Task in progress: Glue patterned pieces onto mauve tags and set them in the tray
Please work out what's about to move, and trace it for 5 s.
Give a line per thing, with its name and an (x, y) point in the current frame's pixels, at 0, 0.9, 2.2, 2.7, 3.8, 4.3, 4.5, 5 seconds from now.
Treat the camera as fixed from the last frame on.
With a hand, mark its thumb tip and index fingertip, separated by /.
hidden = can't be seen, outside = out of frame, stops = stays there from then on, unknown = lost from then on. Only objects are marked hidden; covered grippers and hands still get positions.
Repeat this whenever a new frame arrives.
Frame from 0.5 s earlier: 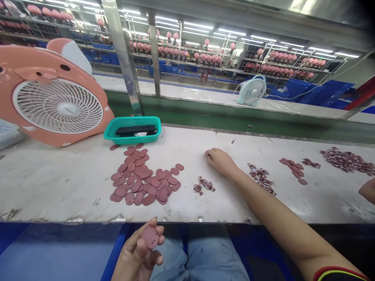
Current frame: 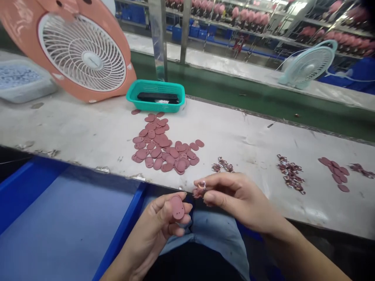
mauve oval tag: (177, 208) (175, 217) (172, 210) (166, 214) (118, 193) hidden hidden hidden
small patterned piece: (199, 190) (183, 217) (177, 214) (175, 212) (121, 196) hidden hidden hidden
left hand: (177, 200)/(183, 196) (174, 207)/(183, 217) (173, 208)/(177, 207) (165, 207)/(174, 209) (114, 193)/(116, 196) (111, 175)/(108, 174) (111, 175)/(108, 175) (92, 174)/(78, 171)
right hand: (202, 194)/(195, 190) (189, 220)/(179, 222) (182, 218)/(172, 219) (179, 221)/(166, 209) (140, 234)/(132, 227) (183, 212)/(175, 210) (185, 210)/(176, 207) unknown

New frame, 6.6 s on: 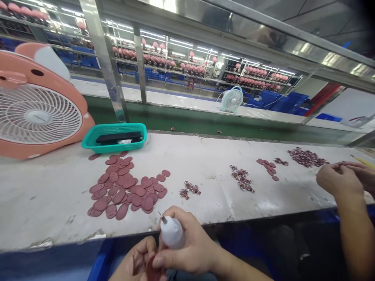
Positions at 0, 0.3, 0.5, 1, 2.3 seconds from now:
translucent glue bottle: (172, 233) (187, 214) (205, 215) hidden (214, 274)
mauve oval tag: (154, 269) (145, 262) (140, 258) (142, 262) (144, 267)
right hand: (158, 267)/(165, 225) (181, 225)/(182, 203) (195, 224)/(194, 203) unknown

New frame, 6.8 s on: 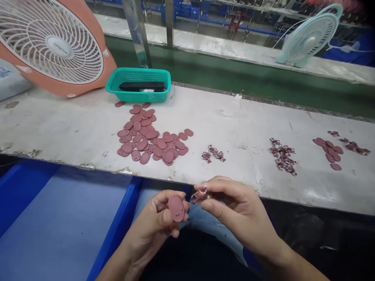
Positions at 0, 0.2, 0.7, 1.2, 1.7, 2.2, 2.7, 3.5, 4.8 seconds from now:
mauve oval tag: (176, 208) (178, 209) (178, 209) (177, 209) (176, 209) (175, 210) (175, 218) (178, 208) (168, 207)
small patterned piece: (199, 194) (193, 204) (186, 205) (184, 208) (182, 212) (180, 215) (182, 232) (183, 213) (172, 211)
left hand: (174, 213)/(181, 197) (175, 214)/(185, 201) (176, 212)/(185, 204) (175, 210)/(184, 205) (172, 214)/(184, 205) (172, 215)/(181, 204) (176, 234)/(180, 210) (178, 211)/(182, 205) (164, 214)/(172, 205)
right hand: (198, 203)/(195, 190) (193, 212)/(190, 201) (190, 214)/(184, 206) (190, 214)/(182, 208) (189, 216)/(179, 210) (188, 221)/(178, 216) (192, 230)/(178, 226) (186, 217)/(179, 213) (176, 224)/(166, 209)

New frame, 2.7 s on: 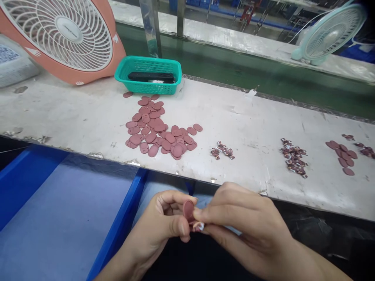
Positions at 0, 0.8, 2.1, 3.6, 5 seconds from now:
mauve oval tag: (189, 212) (190, 203) (181, 201) (148, 180) hidden
small patterned piece: (197, 226) (196, 208) (185, 205) (139, 190) hidden
left hand: (193, 228)/(194, 204) (191, 206)/(192, 199) (178, 207)/(182, 198) (150, 191)/(146, 191) (91, 167)/(70, 160)
right hand: (207, 225)/(194, 221) (199, 212)/(193, 207) (189, 219)/(180, 202) (152, 191)/(144, 183) (246, 129)/(284, 106)

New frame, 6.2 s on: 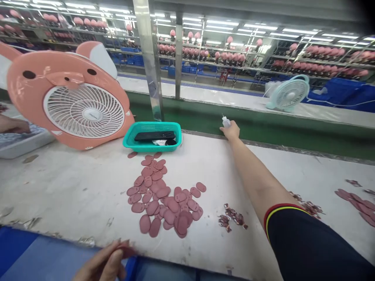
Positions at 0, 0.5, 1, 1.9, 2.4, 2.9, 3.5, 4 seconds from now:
translucent glue bottle: (227, 124) (246, 136) outside outside outside outside outside outside
mauve oval tag: (147, 254) (165, 272) outside outside outside outside outside outside
right hand: (224, 123)/(228, 123) (234, 136)/(237, 135) outside unknown

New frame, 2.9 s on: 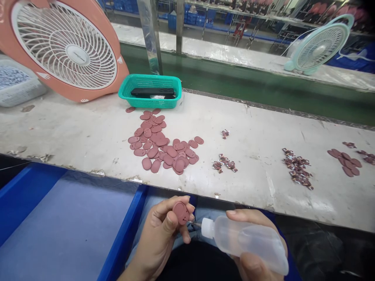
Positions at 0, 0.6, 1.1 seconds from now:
right hand: (245, 258)/(235, 215) (253, 262)/(242, 215) (248, 260)/(236, 215)

